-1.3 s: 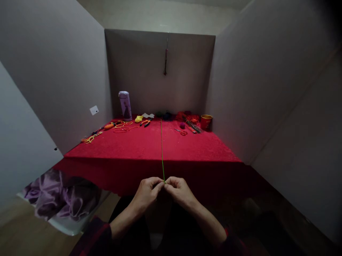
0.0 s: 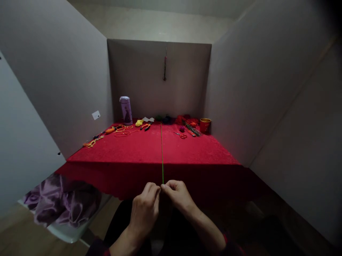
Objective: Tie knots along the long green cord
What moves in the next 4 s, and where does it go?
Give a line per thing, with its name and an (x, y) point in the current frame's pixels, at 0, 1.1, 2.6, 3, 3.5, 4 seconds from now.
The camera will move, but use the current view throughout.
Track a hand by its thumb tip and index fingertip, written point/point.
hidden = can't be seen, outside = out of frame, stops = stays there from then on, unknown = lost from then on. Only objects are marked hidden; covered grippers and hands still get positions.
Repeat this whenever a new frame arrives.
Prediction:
left hand: (159, 192)/(163, 194) (163, 182)/(167, 181) (167, 184)/(163, 192) (158, 188)/(160, 193) (162, 186)/(166, 183) (164, 186)/(165, 192)
right hand: (162, 184)/(164, 194) (170, 188)/(170, 195) (165, 180)/(167, 194) (162, 186)/(165, 193) (165, 189)/(168, 193) (170, 191)/(169, 199)

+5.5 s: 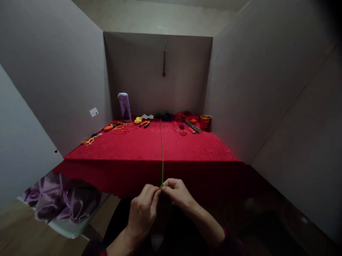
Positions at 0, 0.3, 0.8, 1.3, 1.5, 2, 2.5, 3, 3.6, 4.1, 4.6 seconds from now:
left hand: (159, 192)/(163, 193) (164, 185)/(169, 187) (167, 183)/(166, 191) (167, 183)/(165, 190) (165, 185)/(166, 190) (163, 201)/(166, 202) (165, 185)/(168, 191) (168, 183)/(166, 192) (163, 188)/(167, 192) (163, 200)/(167, 202) (165, 188)/(168, 193)
right hand: (161, 188)/(164, 191) (165, 188)/(167, 193) (168, 201)/(167, 211) (175, 182)/(169, 182) (166, 183)/(164, 195) (162, 188)/(163, 194) (167, 188)/(166, 196) (170, 202)/(168, 212) (165, 186)/(162, 195) (164, 190)/(165, 196) (168, 190)/(167, 198)

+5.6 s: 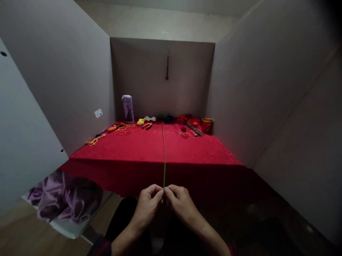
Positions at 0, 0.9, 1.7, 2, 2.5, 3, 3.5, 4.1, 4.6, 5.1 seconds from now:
left hand: (166, 189)/(166, 196) (166, 190)/(171, 191) (170, 189)/(167, 197) (169, 191)/(167, 197) (164, 206)/(167, 210) (167, 193)/(173, 195) (170, 192)/(169, 199) (169, 192)/(168, 200) (163, 206)/(165, 210) (168, 193)/(173, 196)
right hand: (166, 188)/(163, 197) (167, 193)/(169, 199) (174, 202)/(171, 209) (173, 189)/(167, 192) (166, 194)/(167, 201) (168, 196)/(169, 202) (170, 210)/(168, 220) (169, 192)/(165, 196) (165, 194)/(168, 202) (168, 197)/(170, 203)

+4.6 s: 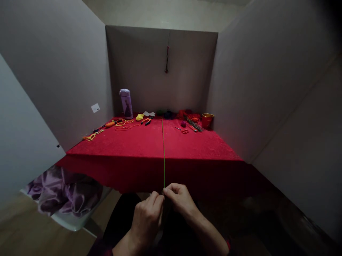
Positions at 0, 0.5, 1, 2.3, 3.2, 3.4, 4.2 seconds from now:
left hand: (162, 201)/(164, 205) (167, 189)/(171, 191) (168, 188)/(167, 196) (162, 200)/(166, 203) (170, 189)/(168, 196) (170, 189)/(168, 197) (160, 195)/(165, 199)
right hand: (164, 189)/(167, 197) (167, 193)/(169, 198) (167, 203)/(167, 212) (165, 195)/(167, 199) (166, 205)/(167, 213) (166, 203)/(167, 213) (164, 191)/(167, 200)

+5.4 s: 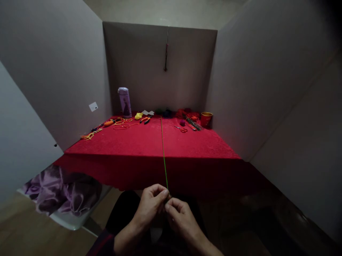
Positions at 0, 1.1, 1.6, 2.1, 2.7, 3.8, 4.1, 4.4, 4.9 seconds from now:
left hand: (170, 190)/(168, 196) (160, 196)/(164, 200) (165, 191)/(170, 192) (166, 192)/(169, 197) (172, 189)/(169, 195) (162, 206)/(167, 203) (162, 193)/(166, 194) (170, 193)/(170, 194) (168, 189)/(168, 191)
right hand: (165, 203)/(168, 212) (164, 189)/(167, 198) (167, 195)/(170, 200) (171, 195)/(169, 201) (166, 203)/(169, 209) (166, 195)/(168, 202) (168, 197)/(170, 204) (166, 198)/(169, 204) (173, 185)/(164, 189)

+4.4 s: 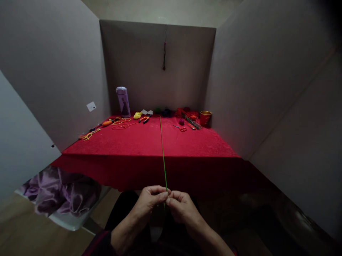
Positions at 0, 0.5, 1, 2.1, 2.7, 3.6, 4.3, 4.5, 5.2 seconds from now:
long green cord: (163, 154) (163, 153) (163, 152) (159, 144) (160, 145) (159, 149) (160, 150) (161, 150) (162, 154)
left hand: (169, 193)/(170, 194) (167, 188)/(167, 191) (168, 189)/(168, 192) (152, 182)/(156, 180) (153, 177)/(158, 173) (158, 182)/(158, 184) (160, 183)/(161, 185) (160, 184)/(162, 185) (161, 184)/(164, 184)
right hand: (165, 198)/(168, 204) (172, 185)/(163, 189) (164, 192)/(165, 203) (160, 175)/(156, 177) (156, 171)/(154, 172) (165, 186)/(160, 185) (167, 187)/(161, 184) (168, 186)/(162, 184) (166, 187)/(168, 191)

